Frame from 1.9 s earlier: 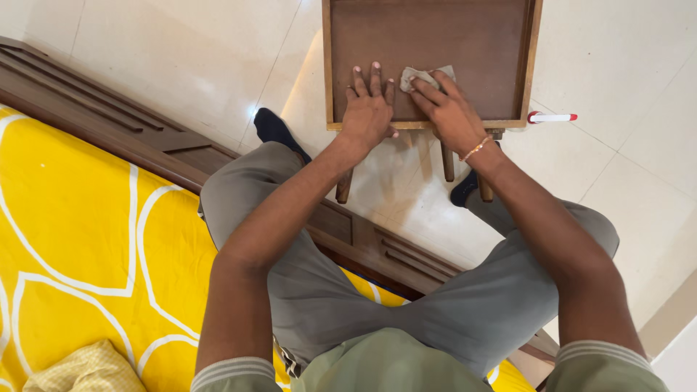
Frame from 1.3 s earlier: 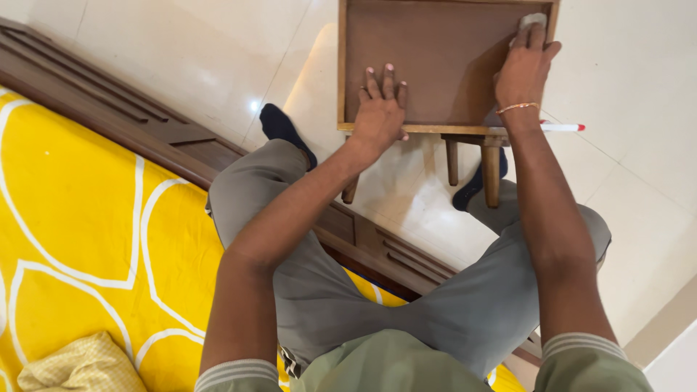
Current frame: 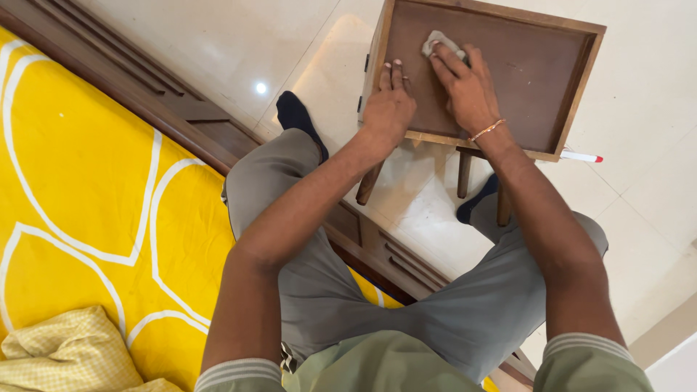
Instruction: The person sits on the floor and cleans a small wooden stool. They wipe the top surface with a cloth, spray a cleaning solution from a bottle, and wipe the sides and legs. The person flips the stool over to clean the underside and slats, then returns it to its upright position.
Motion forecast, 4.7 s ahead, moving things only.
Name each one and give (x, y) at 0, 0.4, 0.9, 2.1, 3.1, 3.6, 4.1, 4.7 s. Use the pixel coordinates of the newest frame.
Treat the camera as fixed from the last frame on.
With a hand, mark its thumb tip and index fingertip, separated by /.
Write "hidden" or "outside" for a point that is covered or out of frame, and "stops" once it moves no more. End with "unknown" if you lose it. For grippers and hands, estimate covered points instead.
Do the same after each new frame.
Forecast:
grey cleaning cloth: (441, 45) (516, 29) (416, 103) (489, 19) (405, 98) (471, 85) (484, 30) (411, 10)
left hand: (395, 101)/(400, 71) (393, 98)/(401, 67) (387, 89)/(392, 68) (391, 85)/(399, 35) (391, 78)/(389, 19) (387, 74)/(387, 30) (391, 77)/(391, 21) (396, 81)/(395, 29)
right hand: (453, 90)/(433, 56) (520, 69)/(511, 37) (424, 137)/(395, 119) (490, 60)/(480, 24) (421, 129)/(393, 120) (497, 119)/(467, 99) (492, 78)/(478, 43) (427, 57)/(400, 18)

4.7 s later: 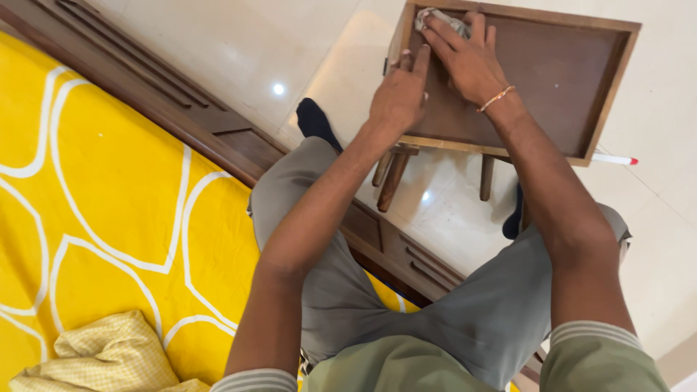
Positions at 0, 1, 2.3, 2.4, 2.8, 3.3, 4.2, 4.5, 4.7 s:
grey cleaning cloth: (438, 22) (597, 42) (501, 139) (520, 129) (573, 152) (577, 121) (587, 107) (605, 75) (608, 53)
left hand: (422, 96)/(421, 43) (418, 99)/(420, 46) (421, 108)/(424, 62) (422, 107)/(422, 65) (477, 174)/(489, 143) (460, 171)/(469, 161) (463, 167)/(472, 158) (472, 162)/(482, 144) (468, 166)/(473, 152)
right hand: (456, 68)/(426, 31) (584, 83)/(594, 46) (496, 139)/(509, 139) (514, 128)/(529, 120) (578, 161)/(585, 164) (576, 133)/(584, 132) (593, 122)/(597, 97) (619, 85)/(619, 65) (620, 72)/(624, 44)

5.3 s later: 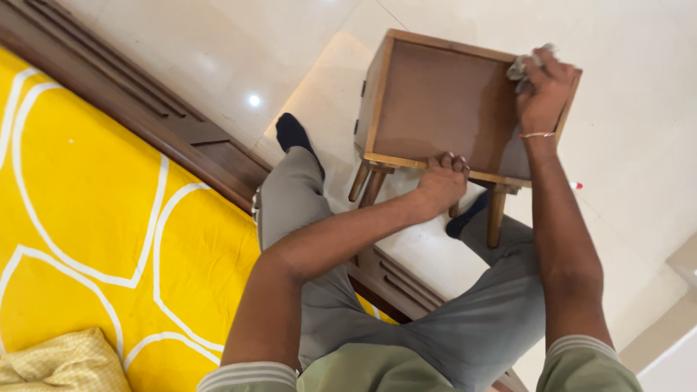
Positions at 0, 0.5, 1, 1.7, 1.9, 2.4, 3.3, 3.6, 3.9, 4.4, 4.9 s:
grey cleaning cloth: (527, 68) (401, 36) (405, 42) (386, 141) (382, 156) (468, 163) (453, 179) (472, 179) (503, 184) (549, 192) (584, 232)
left hand: (451, 186)/(462, 164) (445, 194)/(455, 178) (423, 161)/(413, 141) (377, 129)/(375, 117) (382, 135)/(381, 120) (395, 135)/(393, 123) (394, 154)/(381, 110) (392, 154)/(382, 117) (387, 154)/(380, 116) (398, 171)/(379, 137) (430, 215)/(431, 176)
right hand: (535, 80)/(525, 67) (405, 54)/(389, 37) (405, 65)/(388, 49) (385, 175)/(372, 157) (385, 175)/(371, 161) (465, 192)/(456, 174) (452, 206)/(442, 182) (467, 204)/(461, 180) (489, 210)/(495, 184) (545, 206)/(549, 185) (579, 237)/(599, 221)

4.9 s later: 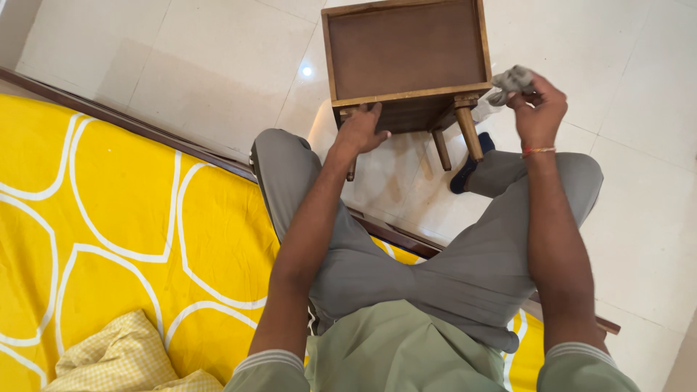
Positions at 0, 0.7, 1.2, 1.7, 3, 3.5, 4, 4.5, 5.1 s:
small wooden stool: (407, 61) (407, 61) (407, 61) (407, 61) (407, 61) (407, 61) (407, 61) (407, 61) (395, 48)
grey cleaning cloth: (511, 84) (512, 90) (441, 109) (421, 104) (207, 151) (189, 211) (179, 207) stops
left hand: (388, 137)/(377, 102) (425, 140)/(427, 107) (439, 132)/(438, 90) (419, 112)/(419, 91) (205, 163)/(181, 154) (188, 226)/(161, 223) (193, 209)/(162, 202) (324, 86)/(295, 70) (322, 65)/(313, 61)
right hand: (510, 91)/(516, 66) (510, 99)/(521, 84) (446, 100)/(451, 110) (431, 103)/(427, 103) (246, 165)/(205, 137) (230, 223)/(181, 202) (263, 141)/(238, 121) (435, 62)/(435, 39) (462, 46)/(488, 19)

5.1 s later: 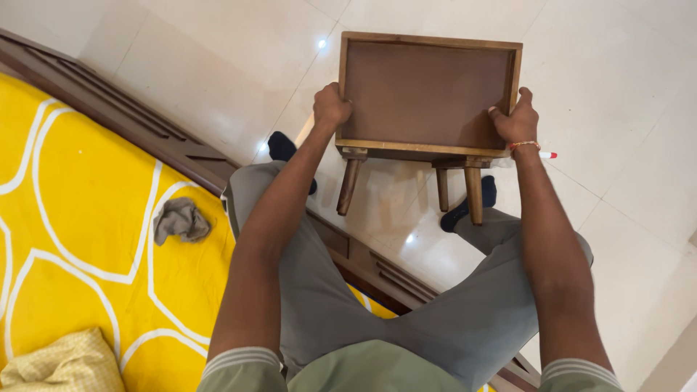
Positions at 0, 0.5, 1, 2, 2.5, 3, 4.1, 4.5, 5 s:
small wooden stool: (427, 100) (427, 96) (426, 98) (425, 121) (412, 120) (397, 113) (383, 106) (384, 97) (382, 99)
left hand: (350, 101)/(341, 94) (347, 104)/(339, 94) (363, 118)/(342, 123) (352, 139)/(342, 146) (358, 132)/(313, 132) (382, 159)/(330, 107) (399, 164)/(362, 112) (432, 163)/(407, 106) (439, 166)/(416, 107)
right hand: (492, 110)/(523, 90) (486, 112)/(517, 89) (480, 124)/(511, 111) (482, 152)/(489, 153) (483, 140)/(466, 149) (491, 129)/(459, 142) (482, 126)/(446, 133) (476, 132)/(438, 140) (453, 125)/(438, 123)

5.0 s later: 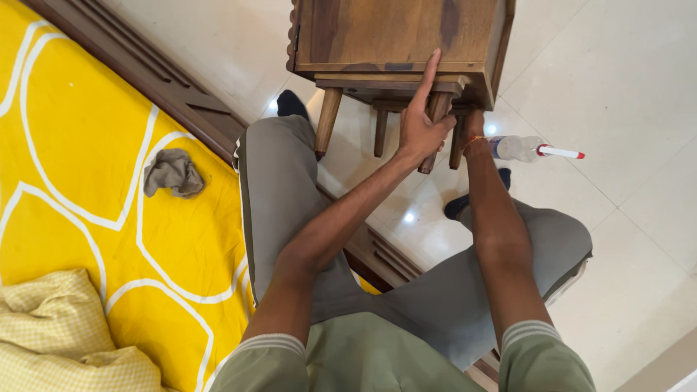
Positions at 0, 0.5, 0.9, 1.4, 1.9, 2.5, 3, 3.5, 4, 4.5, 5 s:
small wooden stool: (401, 46) (393, 45) (408, 45) (412, 47) (420, 47) (427, 48) (429, 48) (429, 49) (418, 52) stops
clear spray bottle with red and white nozzle: (524, 149) (524, 149) (524, 149) (524, 149) (524, 149) (524, 149) (524, 149) (524, 149) (524, 149) (516, 155) (524, 277)
left hand: (449, 121)/(434, 50) (452, 114)/(440, 47) (460, 119)/(458, 57) (461, 122)/(463, 61) (464, 122)/(469, 66) (468, 119)/(472, 71) (466, 124)/(473, 74) (465, 129)/(469, 81) (462, 155)/(467, 108) (457, 152)/(463, 106) (473, 165)/(474, 113)
right hand: (471, 91)/(456, 88) (474, 84)/(459, 74) (482, 92)/(470, 80) (482, 99)/(470, 88) (482, 104)/(469, 88) (481, 106)/(473, 90) (485, 101)/(472, 90) (492, 91)/(476, 81) (519, 114)/(524, 109) (508, 131)/(524, 131) (550, 141)/(561, 132)

